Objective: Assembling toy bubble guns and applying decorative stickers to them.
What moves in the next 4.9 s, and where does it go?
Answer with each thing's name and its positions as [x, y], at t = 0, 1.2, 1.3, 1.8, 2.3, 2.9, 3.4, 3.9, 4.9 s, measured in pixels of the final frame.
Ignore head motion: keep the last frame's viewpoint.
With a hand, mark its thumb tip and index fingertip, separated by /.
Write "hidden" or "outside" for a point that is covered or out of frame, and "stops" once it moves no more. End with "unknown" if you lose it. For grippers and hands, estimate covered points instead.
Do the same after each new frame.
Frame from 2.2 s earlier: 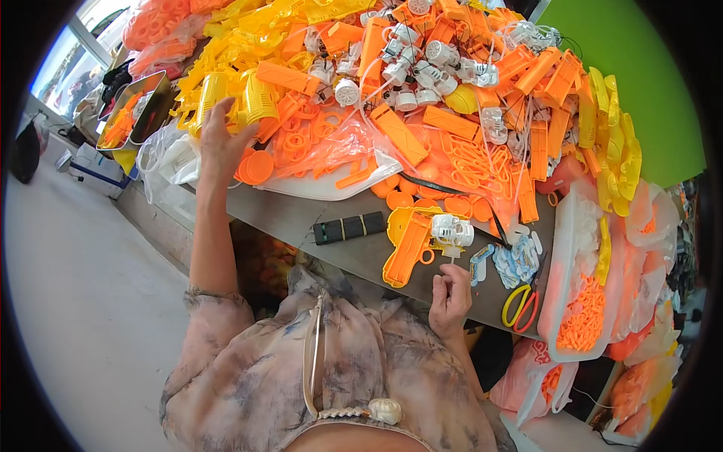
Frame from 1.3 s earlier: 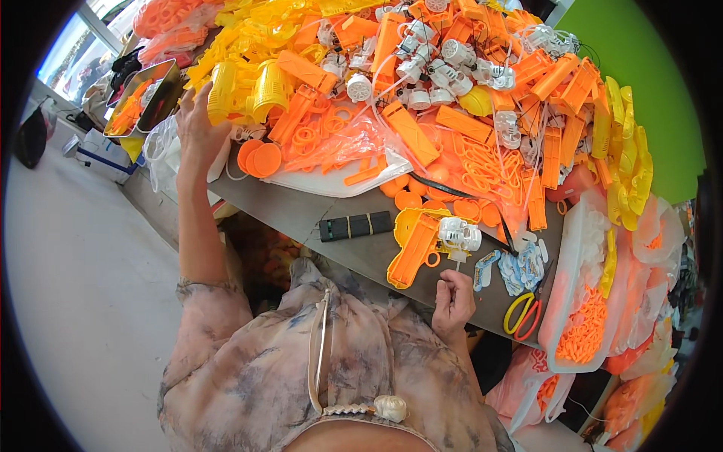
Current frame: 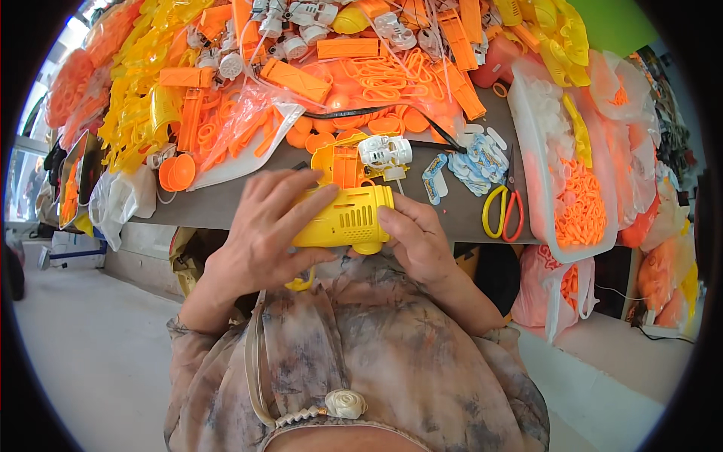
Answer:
yellow vented gun shell half: [342, 218] [370, 163] [370, 163] [368, 165] [364, 162] [369, 212] [372, 200] [359, 182] [282, 146]
yellow gun body with motor and orange handle: [350, 162] [350, 162] [350, 162] [340, 203] [347, 193] [369, 182] [371, 171] [367, 153] [306, 170]
left hand: [327, 242]/[329, 179] [356, 195]/[355, 140] [355, 194]/[356, 140] [352, 199]/[356, 144] [354, 200]/[342, 128] [339, 226]/[347, 169] [351, 223]/[355, 159] [289, 135]/[334, 131] [273, 163]/[296, 119]
right hand: [383, 209]/[353, 198] [408, 188]/[406, 171] [408, 189]/[406, 172] [393, 182]/[406, 161] [389, 186]/[408, 149] [396, 241]/[424, 131] [375, 226]/[402, 155] [372, 223]/[428, 155] [366, 200]/[362, 173]

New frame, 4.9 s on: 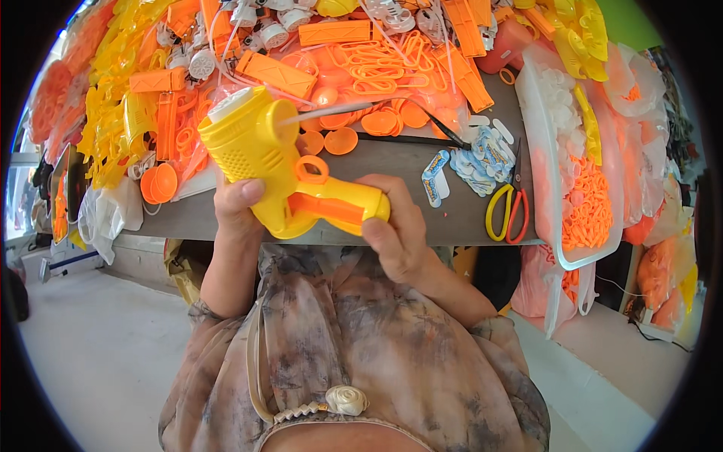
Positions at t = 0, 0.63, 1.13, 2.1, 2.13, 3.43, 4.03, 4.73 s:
yellow vented gun shell half: [262, 164] [241, 166] [236, 157] [273, 173] [272, 175] [266, 223] [283, 233] [223, 249]
yellow gun body with motor and orange handle: [291, 190] [267, 187] [261, 172] [295, 194] [294, 196] [286, 230] [300, 241] [242, 254]
small orange handle cap: hidden hidden [401, 118] [379, 203] [379, 205] [354, 231] [367, 244] [303, 247]
left hand: [254, 185]/[279, 122] [223, 176]/[244, 129] [225, 154]/[232, 125] [267, 175]/[284, 135] [266, 177]/[284, 136] [254, 218]/[266, 167] [279, 237]/[279, 179] [214, 256]/[220, 203]
right hand: [361, 222]/[357, 183] [361, 199]/[360, 166] [392, 135]/[391, 125] [382, 205]/[369, 186] [383, 207]/[369, 189] [364, 220]/[357, 198] [361, 175]/[358, 161] [195, 145]/[197, 135]

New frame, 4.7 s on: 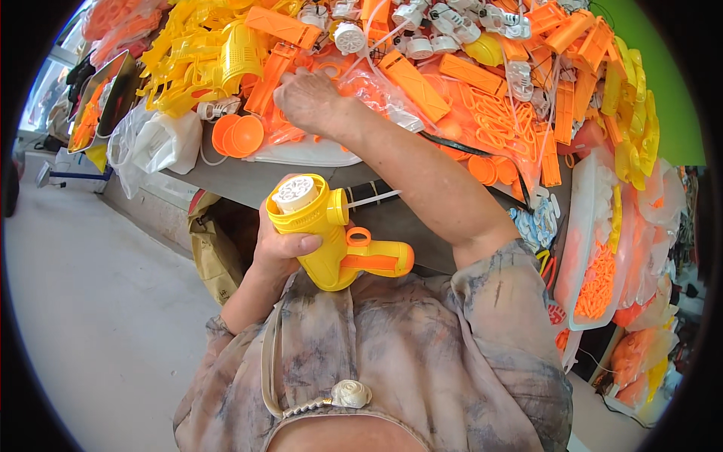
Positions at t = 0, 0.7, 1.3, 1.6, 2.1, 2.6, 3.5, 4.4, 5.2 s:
yellow vented gun shell half: [316, 234] [353, 210] [399, 231] [403, 241] [402, 283] [396, 217] [317, 196] [423, 221] [428, 260]
yellow gun body with motor and orange handle: [337, 246] [372, 227] [415, 244] [418, 254] [423, 275] [412, 237] [338, 216] [431, 243] [434, 281]
small orange handle cap: [409, 259] [442, 253] hidden hidden hidden [455, 278] [405, 252] hidden hidden
small orange collar ring: [287, 96] [459, 164] [438, 205] [443, 225] [446, 273] [446, 206] [352, 166] [467, 227] [468, 268]
orange nozzle ring: hidden hidden hidden hidden hidden hidden [306, 70] [461, 190] [462, 233]
left hand: [313, 240]/[320, 184] [346, 195]/[366, 157] [407, 227]/[406, 180] [416, 257]/[410, 194] [419, 304]/[430, 232] [413, 240]/[416, 180] [309, 202]/[329, 155] [442, 252]/[445, 193] [437, 281]/[452, 230]
right hand: [285, 111]/[290, 101] [457, 184]/[447, 144] [424, 229]/[443, 183] [429, 245]/[450, 209] [429, 291]/[451, 266] [433, 224]/[445, 207] [304, 78]/[303, 75] [478, 181]/[431, 156] [480, 261]/[437, 212]

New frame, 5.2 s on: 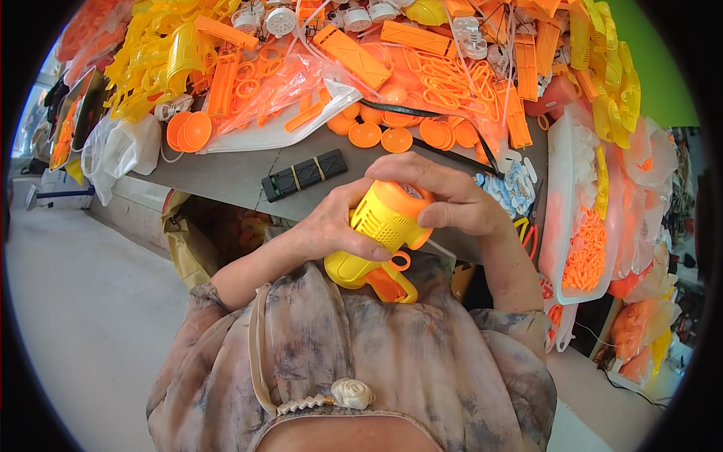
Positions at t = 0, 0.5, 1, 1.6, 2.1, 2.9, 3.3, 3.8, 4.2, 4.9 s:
yellow vented gun shell half: [373, 232] [372, 243] [374, 246] [370, 249] [382, 245] [439, 203] [408, 205] [385, 198] [384, 202] [408, 184]
yellow gun body with motor and orange handle: [382, 254] [382, 269] [383, 274] [380, 276] [396, 264] [428, 222] [397, 222] [371, 216] [370, 219] [393, 202]
small orange handle cap: hidden hidden hidden hidden hidden [416, 286] [378, 280] hidden hidden [361, 255]
small orange collar ring: [419, 237] [417, 241] [416, 244] [410, 246] [427, 244] [487, 226] [449, 230] [418, 224] [414, 227] [437, 216]
orange nozzle ring: [403, 197] [392, 215] [392, 213] [389, 220] [406, 207] [505, 177] [467, 187] [435, 181] [433, 186] hidden
orange top trim strip: hidden hidden hidden hidden hidden hidden [311, 104] [381, 171] [383, 172] [401, 155]
left hand: [387, 254]/[404, 199] [389, 265]/[400, 185] [389, 270]/[397, 194] [384, 271]/[391, 204] [400, 278]/[401, 217] [327, 132]/[326, 110] [311, 114]/[305, 109] [370, 174]/[381, 160] [377, 186]/[382, 158] [308, 161]/[288, 117]
right hand: [425, 226]/[376, 178] [404, 259]/[376, 187] [391, 254]/[405, 210] [386, 250]/[403, 222] [415, 246]/[422, 197] [496, 167]/[472, 158] [480, 174]/[451, 166] [443, 171]/[425, 161] [443, 179]/[423, 169] [474, 169]/[448, 161]

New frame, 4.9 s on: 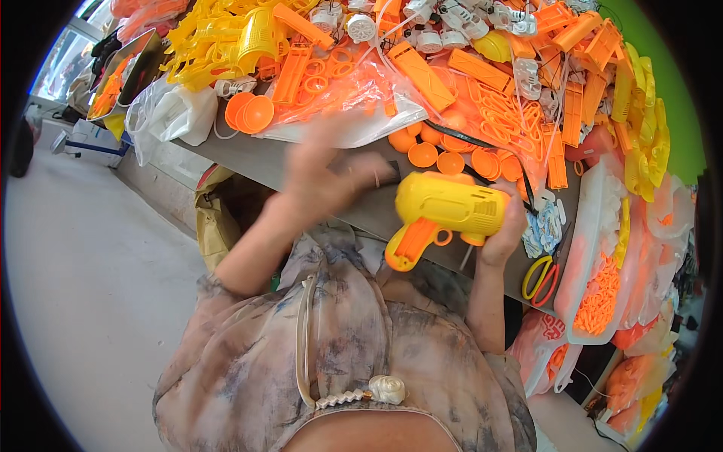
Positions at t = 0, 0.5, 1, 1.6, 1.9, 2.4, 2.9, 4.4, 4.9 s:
yellow vented gun shell half: [452, 206] [458, 201] [469, 205] [448, 251] [426, 303] [426, 335] [447, 216] [460, 203] [456, 201]
yellow gun body with motor and orange handle: [435, 220] [440, 215] [449, 213] [442, 244] [435, 278] [442, 307] [430, 230] [440, 215] [437, 216]
small orange collar ring: [473, 241] [474, 235] [478, 249] [461, 288] [462, 279] [463, 265] [464, 254] [472, 235] hidden
orange nozzle ring: hidden hidden [527, 228] [506, 266] [488, 322] hidden hidden [500, 218] [501, 217]
orange top trim strip: [450, 177] [459, 172] [481, 174] [453, 222] [431, 284] [436, 322] [451, 192] [458, 176] hidden
orange dome cap: [239, 111] [242, 106] [415, 171] [409, 228] [386, 275] [390, 307] [418, 202] [425, 189] hidden
orange oval trim loop: hidden hidden hidden hidden hidden hidden hidden [554, 157] [447, 197]
left hand: [367, 166]/[356, 120] [251, 97]/[246, 92] [420, 173]/[421, 142] [408, 187]/[443, 206] [430, 199]/[459, 252] [463, 256]/[482, 263] [428, 227]/[434, 180] [434, 212]/[438, 166] unknown
right hand: [514, 202]/[491, 191] [522, 202]/[499, 189] [539, 231]/[524, 203] [511, 272]/[501, 237] [471, 326]/[487, 285] [477, 360]/[480, 333] [494, 210]/[492, 208] [558, 164]/[557, 157] [460, 192]/[461, 189]

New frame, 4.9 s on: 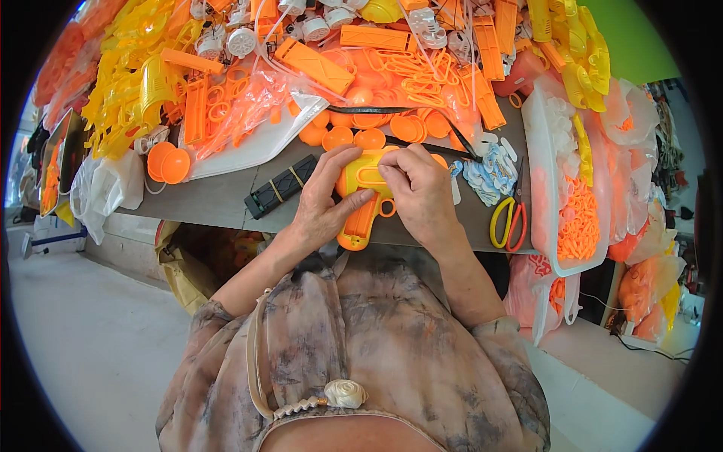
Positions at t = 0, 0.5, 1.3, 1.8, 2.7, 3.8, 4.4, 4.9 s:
yellow vented gun shell half: [385, 177] [379, 177] [385, 183] [387, 186] [390, 206] [408, 204] [408, 204] [375, 180]
orange nozzle ring: [438, 177] [439, 176] [430, 188] [432, 188] [441, 199] hidden hidden hidden
blue and white sticker: hidden hidden [449, 177] [449, 179] [449, 180] [446, 190] [422, 176] [375, 184]
right hand: [385, 167]/[386, 164] [382, 173]/[382, 170] [463, 181]/[458, 167] [460, 179]/[461, 170] [460, 183]/[461, 178] [449, 202]/[456, 184] [430, 185]/[434, 162] [388, 194]/[389, 165]

